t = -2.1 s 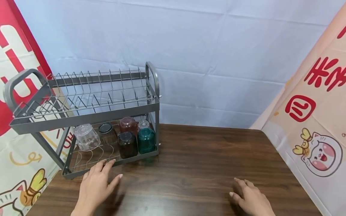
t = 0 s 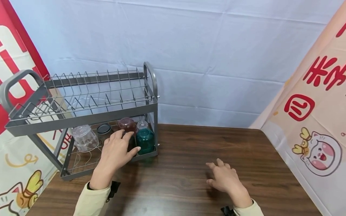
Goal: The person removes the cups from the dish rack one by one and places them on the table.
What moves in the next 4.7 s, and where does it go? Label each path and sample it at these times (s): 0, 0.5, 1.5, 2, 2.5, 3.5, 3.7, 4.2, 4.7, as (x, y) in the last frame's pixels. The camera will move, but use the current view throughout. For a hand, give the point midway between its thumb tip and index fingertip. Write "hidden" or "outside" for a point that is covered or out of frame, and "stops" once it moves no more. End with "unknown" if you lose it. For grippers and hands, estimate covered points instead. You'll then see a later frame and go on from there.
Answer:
left hand: (140, 140) (144, 137) (152, 135) (155, 134) (157, 134) (157, 136) (157, 135) stops
right hand: (211, 172) (203, 171) (191, 169) (186, 166) (181, 164) (173, 168) (173, 166) (174, 160) (174, 162)

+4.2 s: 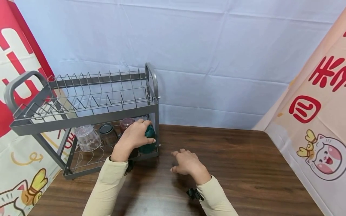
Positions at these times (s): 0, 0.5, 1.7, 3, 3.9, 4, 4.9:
teal glass cup: (148, 138) (149, 141) (154, 145) (161, 152) (164, 155) (164, 155) (170, 151)
left hand: (158, 131) (159, 134) (157, 136) (158, 144) (161, 147) (161, 147) (157, 151)
right hand: (175, 161) (175, 163) (175, 158) (179, 152) (179, 151) (180, 152) (181, 145)

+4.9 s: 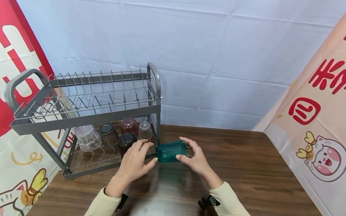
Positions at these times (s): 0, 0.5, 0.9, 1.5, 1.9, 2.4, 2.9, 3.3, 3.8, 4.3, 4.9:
teal glass cup: (171, 152) (177, 148) (178, 146) (181, 144) (182, 143) (185, 140) (185, 138) stops
left hand: (158, 151) (154, 150) (151, 146) (145, 142) (143, 142) (140, 141) (139, 140) (138, 139) (138, 139) (138, 139) (135, 135)
right hand: (183, 146) (184, 142) (184, 140) (185, 137) (186, 136) (188, 132) (188, 130) (187, 130) stops

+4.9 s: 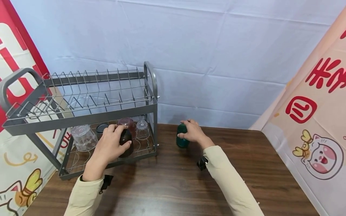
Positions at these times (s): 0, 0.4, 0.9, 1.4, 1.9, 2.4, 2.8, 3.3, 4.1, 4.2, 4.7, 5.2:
dark brown glass cup: (125, 143) (126, 145) (129, 149) (134, 152) (138, 151) (141, 152) (144, 153) (148, 155) (155, 157) stops
left hand: (132, 135) (133, 137) (137, 141) (143, 144) (142, 143) (142, 144) (143, 147) (145, 149) stops
right hand: (183, 128) (182, 130) (182, 135) (183, 140) (182, 145) (181, 146) (180, 149) (177, 153) (172, 156) (172, 156) (170, 153) (169, 152)

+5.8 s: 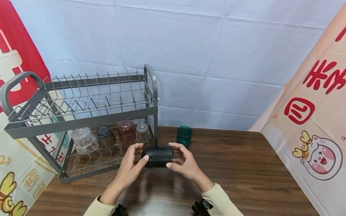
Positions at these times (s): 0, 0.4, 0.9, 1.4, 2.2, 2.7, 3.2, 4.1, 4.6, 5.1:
dark brown glass cup: (158, 157) (164, 157) (174, 157) (182, 158) (192, 155) (196, 151) (198, 147) (199, 144) (200, 142) (201, 141)
left hand: (150, 150) (149, 151) (146, 151) (141, 148) (136, 142) (133, 138) (135, 134) (142, 128) (146, 127) (151, 126)
right hand: (173, 153) (176, 153) (179, 153) (186, 152) (195, 149) (199, 145) (201, 141) (202, 137) (202, 134) (202, 133)

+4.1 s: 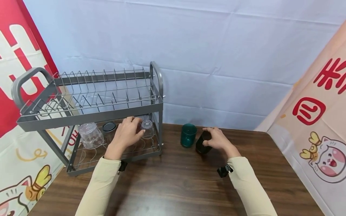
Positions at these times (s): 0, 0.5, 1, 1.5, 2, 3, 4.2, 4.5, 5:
small clear glass: (147, 129) (147, 129) (147, 129) (147, 129) (149, 129) (148, 130) (146, 133) (145, 135) (144, 137)
left hand: (147, 125) (151, 124) (156, 124) (158, 126) (159, 127) (156, 126) (152, 128) (151, 130) (149, 132)
right hand: (207, 135) (207, 132) (207, 132) (206, 131) (205, 130) (204, 128) (206, 135) (205, 139) (200, 143)

